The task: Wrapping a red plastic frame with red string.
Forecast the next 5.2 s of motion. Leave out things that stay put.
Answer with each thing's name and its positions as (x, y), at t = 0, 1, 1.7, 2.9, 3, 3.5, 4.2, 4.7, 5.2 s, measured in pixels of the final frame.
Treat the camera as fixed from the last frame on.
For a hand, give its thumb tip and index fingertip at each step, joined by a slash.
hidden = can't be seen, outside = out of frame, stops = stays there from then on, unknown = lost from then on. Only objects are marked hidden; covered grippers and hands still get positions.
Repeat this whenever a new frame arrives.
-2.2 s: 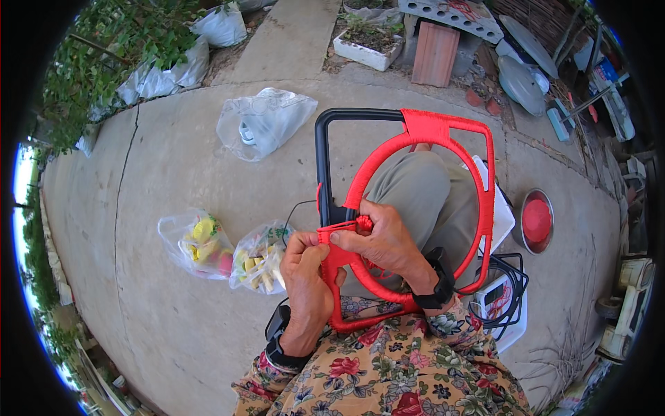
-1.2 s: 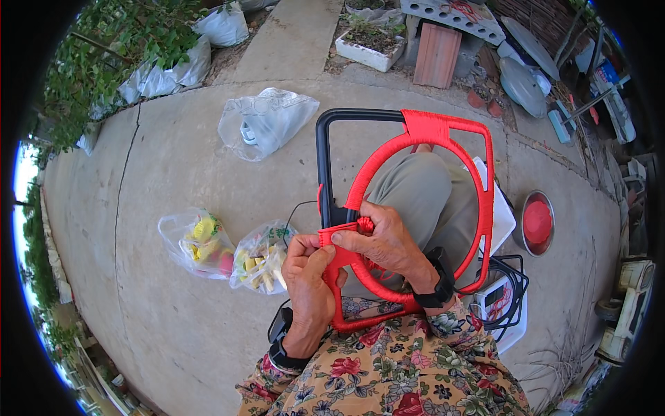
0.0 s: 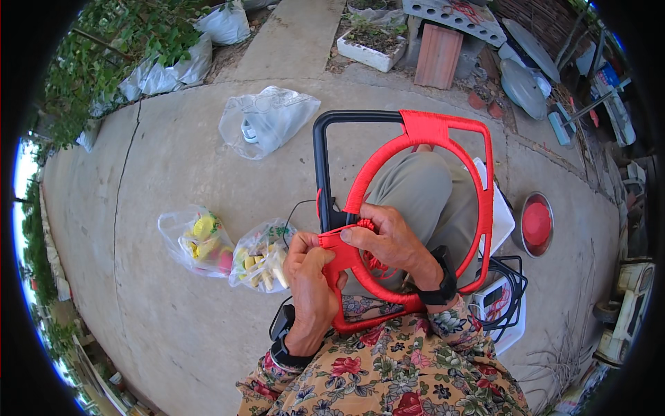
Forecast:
bundle of red string: (367, 227) (369, 227) (366, 226) (367, 227) (367, 227) (361, 227) (362, 226) (360, 226) (370, 259)

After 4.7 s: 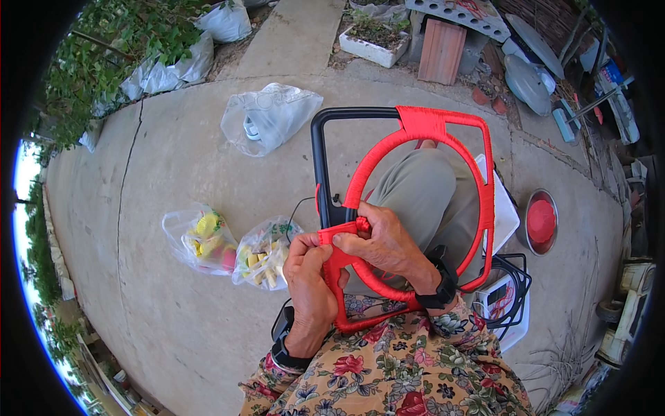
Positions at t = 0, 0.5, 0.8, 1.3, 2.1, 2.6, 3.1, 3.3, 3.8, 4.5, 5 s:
bundle of red string: (363, 225) (373, 257) (369, 261) (373, 270) (374, 261) (383, 224) (370, 237) stops
left hand: (324, 246)/(321, 242) (327, 248)/(324, 239) (324, 254)/(321, 246) (324, 262)/(324, 250) (322, 247)/(326, 243) (317, 242)/(328, 240) (305, 243)/(326, 240) (300, 247)/(325, 241) (307, 245)/(322, 240) (315, 246)/(319, 243) (318, 244)/(319, 243)
right hand: (338, 239)/(341, 225) (351, 229)/(338, 220) (347, 233)/(339, 230) (345, 233)/(348, 240) (348, 221)/(342, 231) (360, 218)/(358, 220) (346, 238)/(354, 247) (351, 231)/(355, 247) (355, 230)/(350, 243) (355, 230)/(352, 244) (350, 233)/(349, 245)

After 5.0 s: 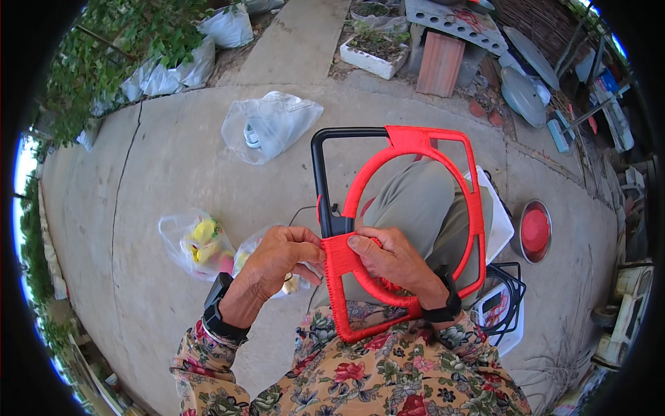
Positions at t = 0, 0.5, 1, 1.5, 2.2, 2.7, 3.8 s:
right hand: (353, 242)/(352, 253) (354, 240)/(359, 257) (354, 241)/(357, 257) (361, 238)/(358, 249) (361, 243)/(365, 263) (358, 246)/(363, 262) (358, 250)/(356, 258)

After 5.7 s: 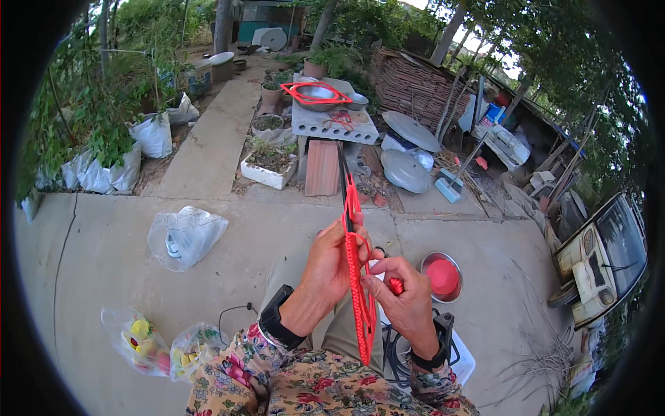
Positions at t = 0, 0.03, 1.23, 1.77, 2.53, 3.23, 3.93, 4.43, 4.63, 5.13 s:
black plastic frame partly wrapped in red string: (355, 255) (360, 253) (304, 261) (282, 291) (268, 293) (259, 292) (258, 293) (261, 290) stops
bundle of red string: (395, 286) (403, 286) (387, 315) (351, 327) (459, 308) (464, 290) (328, 289) (333, 277) (359, 283) (335, 317)
left hand: (350, 223)/(363, 219) (356, 220)/(369, 216) (353, 259)/(352, 257) (312, 279)/(312, 280) (290, 283)/(302, 291) (306, 303)/(308, 302) (312, 303)/(315, 303) (300, 305)/(308, 304) (297, 304)/(306, 303) (289, 308)/(296, 311)
right hand: (368, 279)/(375, 273) (374, 279)/(382, 274) (364, 315)/(369, 316) (333, 327)/(335, 325) (477, 286)/(469, 276) (476, 273)/(468, 270) (316, 291)/(319, 294) (326, 281)/(325, 287) (355, 277)/(349, 281) (319, 322)/(315, 316)

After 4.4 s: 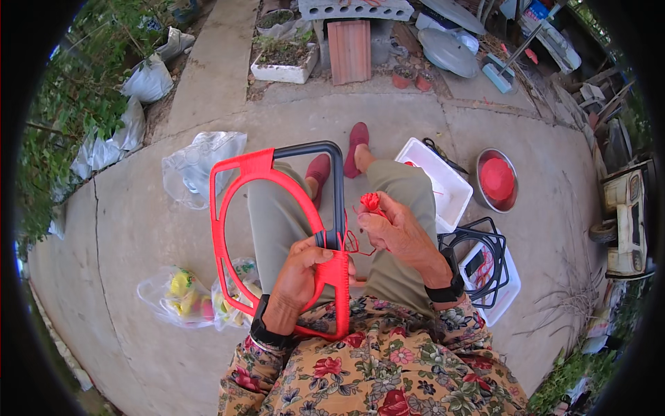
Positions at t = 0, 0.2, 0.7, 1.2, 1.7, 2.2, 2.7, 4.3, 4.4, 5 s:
black plastic frame partly wrapped in red string: (277, 238) (277, 238) (279, 239) (280, 244) (261, 249) (282, 248) stops
bundle of red string: (372, 207) (409, 214) (377, 267) (381, 276) (351, 265) (391, 219) (323, 245) (373, 240) (374, 241) (382, 242)
left hand: (330, 251)/(342, 245) (326, 252)/(339, 244) (315, 261)/(326, 259) (312, 273)/(324, 272) (291, 285)/(310, 281) (313, 257)/(318, 244) (308, 251)/(306, 240) (323, 240)/(321, 236) (323, 240)/(321, 236) (331, 244)/(328, 240)
right hand: (362, 215)/(362, 220) (403, 207)/(395, 209) (356, 278)/(351, 266) (359, 287)/(355, 282) (331, 278)/(330, 270) (391, 224)/(389, 208) (324, 243)/(326, 233) (387, 235)/(379, 233) (390, 230)/(378, 230) (372, 232)/(371, 227)

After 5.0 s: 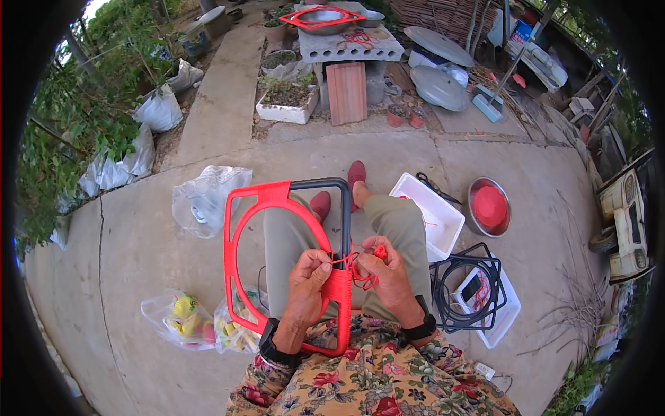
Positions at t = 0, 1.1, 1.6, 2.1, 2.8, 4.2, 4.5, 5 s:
bundle of red string: (374, 262) (484, 242) (381, 281) (378, 284) (395, 293) (457, 241) (524, 263) (593, 303)
left hand: (329, 264)/(326, 261) (336, 264)/(338, 261) (332, 267)/(333, 263) (340, 271)/(340, 265) (342, 278)/(339, 260) (336, 259)/(342, 262) (325, 275)/(334, 279) (320, 289)/(332, 291)
right hand: (365, 253)/(364, 250) (475, 237)/(472, 232) (367, 271)/(362, 280) (362, 277)/(365, 288) (382, 283)/(387, 299) (479, 221)/(462, 209) (558, 241)/(550, 240) (632, 281)/(621, 301)

